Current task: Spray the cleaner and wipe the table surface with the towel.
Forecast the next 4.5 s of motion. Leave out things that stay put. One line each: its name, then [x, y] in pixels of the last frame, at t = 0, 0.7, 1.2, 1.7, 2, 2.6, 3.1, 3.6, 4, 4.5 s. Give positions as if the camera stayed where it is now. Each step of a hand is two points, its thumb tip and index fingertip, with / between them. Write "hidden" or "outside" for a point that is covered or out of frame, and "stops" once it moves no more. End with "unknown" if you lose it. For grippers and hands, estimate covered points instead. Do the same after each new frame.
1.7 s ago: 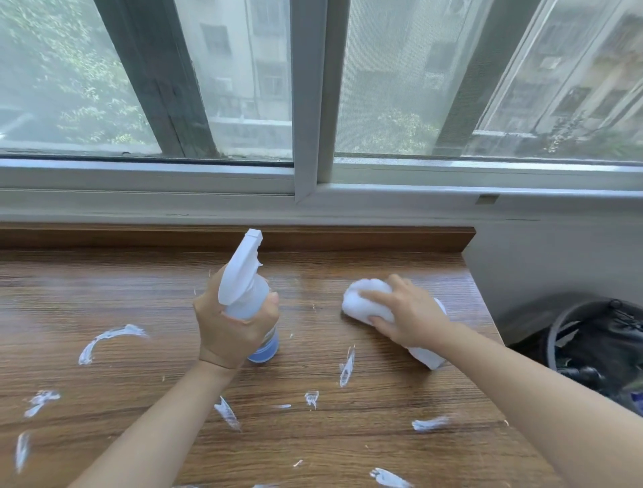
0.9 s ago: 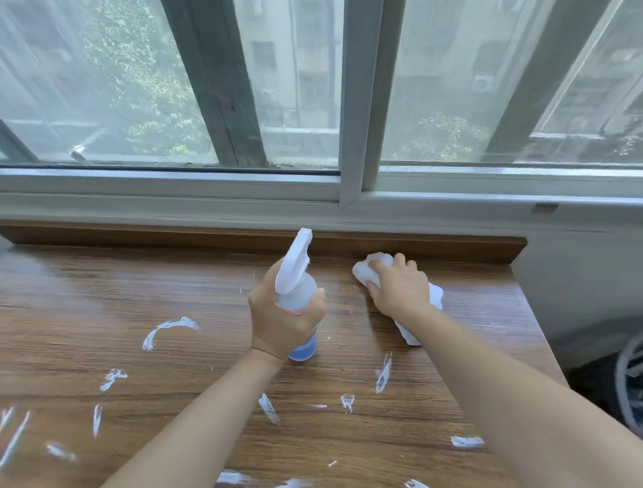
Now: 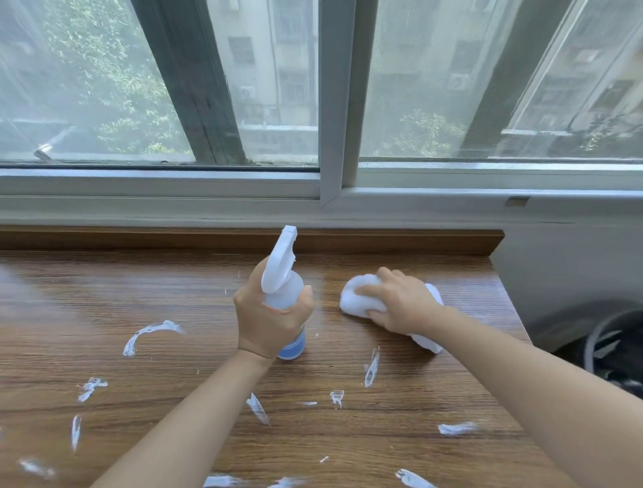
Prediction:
white spray bottle with blue label: [284, 298] [278, 298] [283, 294] [231, 372] [217, 371] [102, 359] [84, 342] [93, 350] [108, 359] [114, 406]
white towel: [392, 308] [386, 286] [364, 295] [363, 291] [365, 292] [323, 292] [298, 303] [298, 314] [312, 294] [318, 306]
left hand: [304, 284]/[288, 261] [300, 285]/[285, 263] [305, 277]/[291, 255] [268, 334]/[261, 320] [255, 326]/[250, 315] [142, 317]/[155, 298] [118, 303]/[134, 287] [135, 311]/[150, 293] [151, 315]/[161, 298] [164, 369]/[169, 353]
right hand: [367, 310]/[357, 288] [359, 278]/[358, 259] [338, 287]/[338, 267] [335, 285]/[336, 266] [336, 290]/[339, 271] [298, 276]/[304, 259] [274, 293]/[279, 273] [274, 306]/[276, 286] [287, 284]/[295, 269] [290, 293]/[296, 274]

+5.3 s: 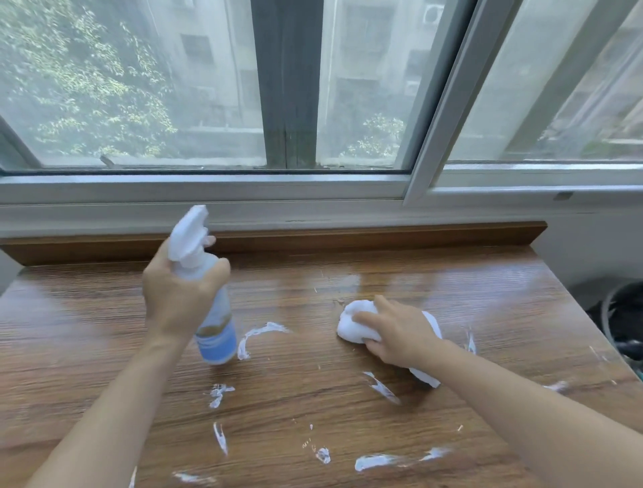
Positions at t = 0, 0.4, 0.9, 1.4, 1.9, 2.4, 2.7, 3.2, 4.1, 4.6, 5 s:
white spray bottle with blue label: [204, 289] [183, 275] [180, 277] [182, 277] [180, 275] [178, 276] [185, 273] [188, 272] [164, 373] [158, 426] [158, 450]
white towel: [389, 336] [381, 320] [374, 318] [362, 293] [340, 287] [340, 286] [363, 296] [337, 294] [337, 302] stops
left hand: [224, 265]/[212, 241] [197, 257]/[182, 235] [196, 259]/[177, 239] [197, 259]/[177, 237] [198, 258]/[182, 242] [194, 259]/[177, 243] [202, 257]/[187, 238] [204, 254]/[187, 237] [210, 344]/[217, 326] [205, 381]/[199, 364] [209, 399]/[199, 384]
right hand: [367, 339]/[358, 322] [358, 320]/[349, 301] [348, 313]/[345, 294] [337, 280]/[340, 266] [319, 277]/[319, 260] [317, 275]/[319, 259] [338, 286]/[337, 267] [314, 287]/[307, 271] [313, 286]/[315, 269] [311, 287]/[313, 270] [309, 290]/[313, 272]

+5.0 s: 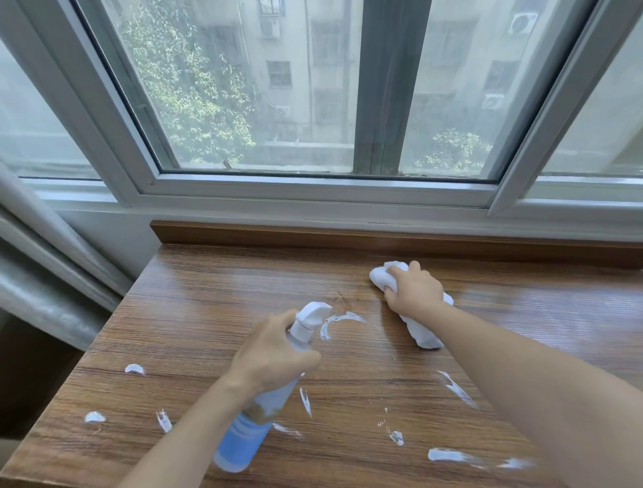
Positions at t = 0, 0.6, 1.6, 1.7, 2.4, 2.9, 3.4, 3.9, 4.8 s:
white spray bottle with blue label: [271, 388] [257, 375] [236, 258] [233, 258] [230, 259] [235, 260] [245, 260] [250, 257] [247, 255]
white towel: [411, 302] [409, 303] [365, 331] [373, 310] [357, 309] [363, 312] [373, 300] [369, 304] [368, 294]
left hand: [310, 357]/[301, 344] [294, 341]/[292, 325] [249, 245]/[241, 231] [248, 248]/[238, 230] [243, 247]/[235, 233] [248, 249]/[244, 235] [261, 249]/[257, 232] [265, 246]/[261, 227] [262, 243]/[257, 225]
right hand: [387, 287]/[391, 271] [385, 289]/[391, 273] [345, 329]/[340, 308] [351, 295]/[356, 281] [335, 298]/[337, 283] [344, 294]/[347, 282] [357, 281]/[361, 272] [346, 287]/[350, 270] [356, 281]/[357, 263]

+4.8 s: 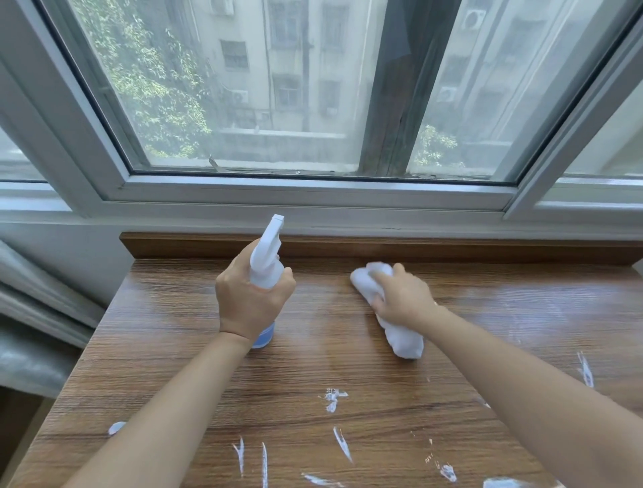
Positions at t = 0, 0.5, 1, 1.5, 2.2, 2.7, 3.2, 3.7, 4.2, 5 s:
white spray bottle with blue label: [265, 281] [254, 281] [250, 283] [245, 285] [225, 305] [118, 463] outside outside outside outside
white towel: [389, 308] [382, 334] [325, 343] [346, 344] [335, 323] [352, 313] [305, 337] [175, 433] [160, 467] [150, 460]
left hand: [285, 266]/[273, 242] [271, 263]/[260, 244] [269, 265]/[257, 246] [265, 268]/[254, 246] [241, 281]/[229, 260] [146, 412]/[122, 415] outside outside outside outside
right hand: [376, 294]/[373, 273] [362, 322]/[354, 299] [306, 346]/[295, 323] [326, 334]/[323, 312] [314, 314]/[306, 295] [331, 313]/[335, 286] [281, 329]/[281, 306] [148, 416]/[152, 376] [131, 440]/[142, 401] [119, 444]/[122, 402]

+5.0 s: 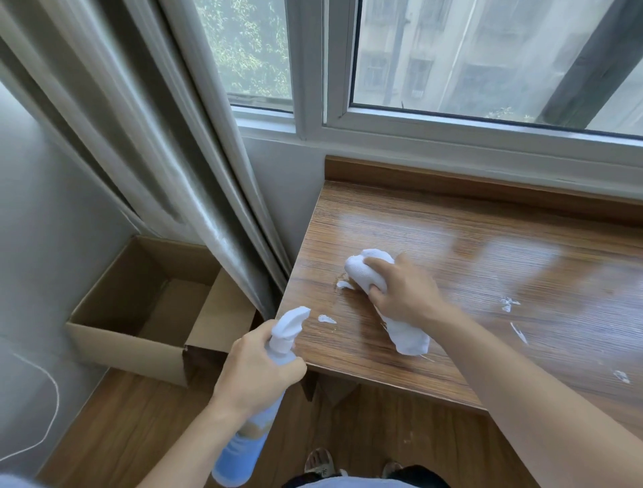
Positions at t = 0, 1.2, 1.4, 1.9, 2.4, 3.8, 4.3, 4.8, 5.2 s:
white spray bottle with blue label: [261, 400] [278, 273] [278, 267] [289, 269] [289, 268] [286, 275] stops
white towel: [388, 300] [378, 272] [372, 308] [369, 312] [365, 318] [371, 336] [361, 343] [365, 297] [369, 261]
left hand: [297, 364]/[294, 351] [294, 254]/[279, 233] [293, 248]/[281, 228] [309, 252]/[294, 230] [308, 255]/[298, 235] [305, 264]/[292, 240] [306, 260]/[293, 240] stops
right hand: [370, 284]/[365, 260] [353, 265]/[353, 246] [347, 307]/[336, 288] [347, 300]/[346, 289] [341, 311]/[337, 298] [351, 326]/[337, 313] [335, 343]/[319, 321] [341, 287]/[341, 277] [349, 256]/[346, 231]

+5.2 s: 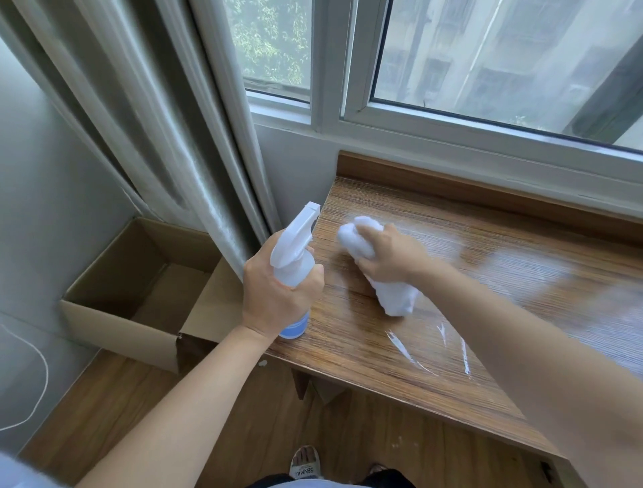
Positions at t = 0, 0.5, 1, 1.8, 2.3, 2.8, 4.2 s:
white spray bottle with blue label: [293, 272] [298, 269] [299, 268] [298, 272] [319, 318] [348, 435] [395, 438]
white towel: [379, 265] [370, 268] [361, 355] [374, 336] [463, 325] [486, 362] [537, 374]
left hand: [318, 259]/[304, 238] [322, 256]/[308, 234] [322, 256]/[308, 237] [319, 262]/[306, 247] [355, 307]/[364, 281] [381, 403]/[368, 392] [438, 420]/[434, 398]
right hand: [359, 258]/[357, 232] [350, 262]/[363, 246] [347, 360]/[340, 333] [361, 325]/[366, 304] [454, 304]/[458, 275] [473, 339]/[477, 307] [529, 353]/[516, 318]

